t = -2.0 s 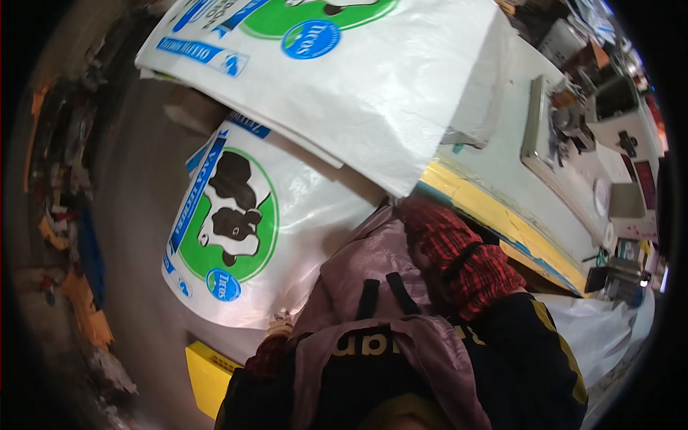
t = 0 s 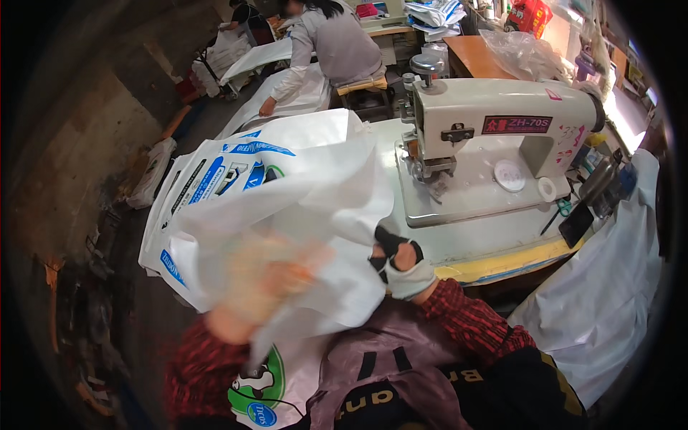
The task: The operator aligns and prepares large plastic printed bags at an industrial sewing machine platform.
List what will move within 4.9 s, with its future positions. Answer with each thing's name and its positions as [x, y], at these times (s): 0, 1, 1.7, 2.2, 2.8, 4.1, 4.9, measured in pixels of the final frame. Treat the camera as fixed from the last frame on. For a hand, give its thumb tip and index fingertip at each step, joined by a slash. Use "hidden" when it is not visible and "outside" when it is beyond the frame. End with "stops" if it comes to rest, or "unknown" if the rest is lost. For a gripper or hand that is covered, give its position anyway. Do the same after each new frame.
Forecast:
white printed plastic bag: [282, 220] [324, 235] [347, 268] [323, 210] [316, 205] [324, 226] [303, 220]
left hand: [279, 262]/[271, 250] [312, 114]/[309, 107] [410, 180]/[404, 178] [344, 222]/[347, 215] [328, 279]/[314, 264] [421, 361]/[418, 358] [401, 346]/[402, 337]
right hand: [378, 253]/[376, 241] [432, 275]/[431, 262] [450, 331]/[448, 316] [415, 233]/[425, 219] [417, 246]/[426, 230] [415, 261]/[414, 249] [416, 229]/[420, 230]

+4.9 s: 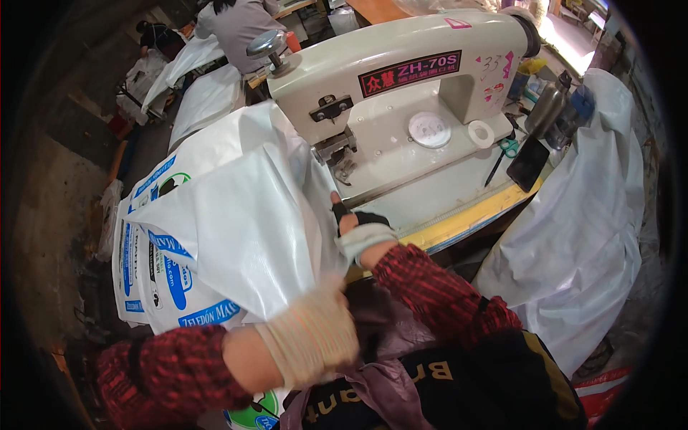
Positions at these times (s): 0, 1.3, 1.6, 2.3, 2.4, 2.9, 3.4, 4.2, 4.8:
white printed plastic bag: [247, 226] [252, 229] [259, 228] [247, 221] [236, 222] [238, 210] [230, 213] [241, 202] [245, 206]
left hand: [326, 353]/[325, 344] [379, 357]/[386, 347] [383, 354]/[382, 348] [323, 163]/[318, 156] [305, 152]/[299, 147] [293, 154]/[292, 157] [312, 153]/[306, 139] [308, 148]/[305, 141] [291, 137]/[288, 136]
right hand: [340, 218]/[350, 215] [310, 258]/[314, 248] [345, 232]/[343, 221] [353, 247]/[357, 244] [351, 251]/[359, 249] [356, 249]/[366, 243] [360, 256]/[363, 229] [363, 260]/[366, 232] [363, 254]/[365, 223]

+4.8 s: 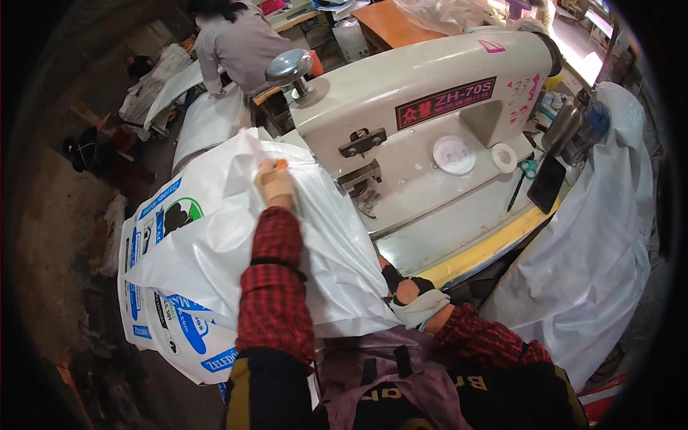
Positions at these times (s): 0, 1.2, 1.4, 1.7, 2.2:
white printed plastic bag: [249, 247] [261, 276] [264, 302] [276, 320] [281, 316]
left hand: [292, 164]/[288, 163] [358, 358]/[356, 327] [375, 409]/[368, 385] [384, 415]/[380, 407] [412, 418]/[414, 408]
right hand: [384, 292]/[383, 258] [369, 296]/[369, 264] [393, 306]/[392, 275] [393, 305]/[389, 281] [389, 325]/[384, 315]

